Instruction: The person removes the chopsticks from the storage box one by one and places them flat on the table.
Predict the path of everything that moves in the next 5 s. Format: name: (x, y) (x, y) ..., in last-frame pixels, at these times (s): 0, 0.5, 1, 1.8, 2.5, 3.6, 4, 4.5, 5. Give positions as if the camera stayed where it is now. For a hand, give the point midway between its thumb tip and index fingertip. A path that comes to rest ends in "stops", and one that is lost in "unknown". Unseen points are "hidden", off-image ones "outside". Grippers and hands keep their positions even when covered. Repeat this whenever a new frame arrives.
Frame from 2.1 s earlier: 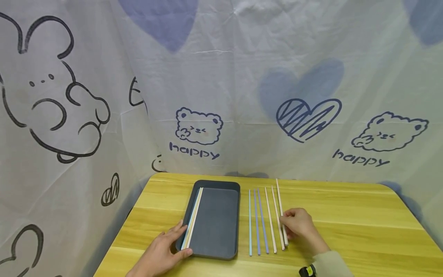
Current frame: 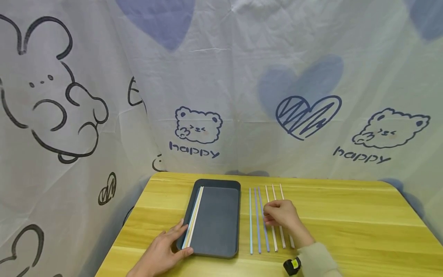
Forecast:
right hand: (261, 204) (239, 202) (222, 204) (206, 210) (198, 216) (195, 219) (197, 220) (196, 223) (199, 219)

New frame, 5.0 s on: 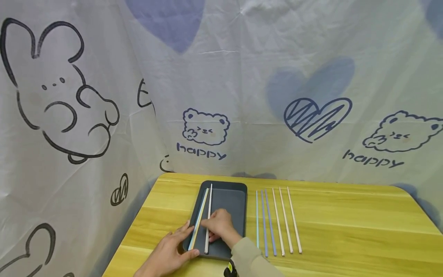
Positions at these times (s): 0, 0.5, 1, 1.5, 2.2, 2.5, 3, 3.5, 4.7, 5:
white chopstick: (209, 219) (214, 212) (224, 207) (241, 205) (262, 205) (272, 208) (288, 211) (301, 216) (304, 220) (304, 220)
right hand: (205, 220) (211, 212) (221, 207) (237, 206) (257, 206) (266, 207) (282, 209) (296, 214) (299, 220) (294, 215)

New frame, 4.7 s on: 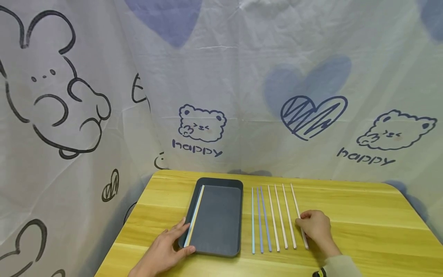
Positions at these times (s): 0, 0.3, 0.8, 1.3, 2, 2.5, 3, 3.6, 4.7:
right hand: (294, 216) (290, 211) (262, 202) (237, 203) (215, 212) (205, 217) (201, 219) (200, 220) (196, 220)

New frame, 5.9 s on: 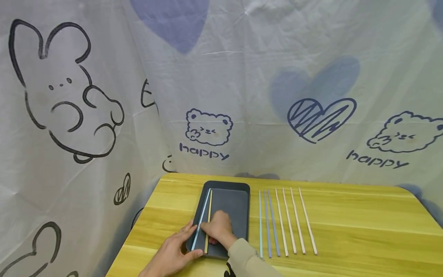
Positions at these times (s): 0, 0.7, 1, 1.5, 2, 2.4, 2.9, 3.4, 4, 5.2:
yellow chopstick: (209, 221) (214, 217) (219, 214) (232, 208) (247, 206) (267, 207) (287, 210) (301, 215) (317, 220) (318, 222)
right hand: (206, 224) (211, 218) (216, 215) (229, 209) (243, 208) (262, 207) (281, 209) (296, 213) (310, 217) (310, 216)

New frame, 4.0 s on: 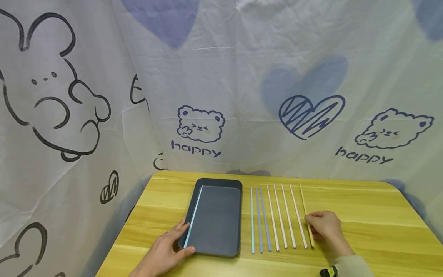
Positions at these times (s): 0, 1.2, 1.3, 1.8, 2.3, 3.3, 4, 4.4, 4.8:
right hand: (301, 212) (301, 211) (297, 209) (273, 200) (250, 200) (216, 208) (199, 216) stops

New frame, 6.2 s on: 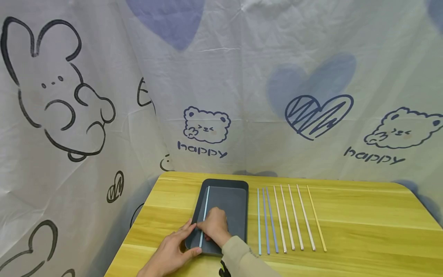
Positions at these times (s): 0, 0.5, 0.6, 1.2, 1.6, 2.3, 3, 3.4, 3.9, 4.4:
light blue chopstick: (204, 218) (208, 217) (209, 216) (215, 209) (226, 204) (251, 201) (285, 204) (304, 209) (322, 214) (327, 218)
right hand: (201, 221) (204, 221) (206, 220) (212, 212) (223, 207) (247, 204) (279, 205) (297, 208) (315, 214) (319, 218)

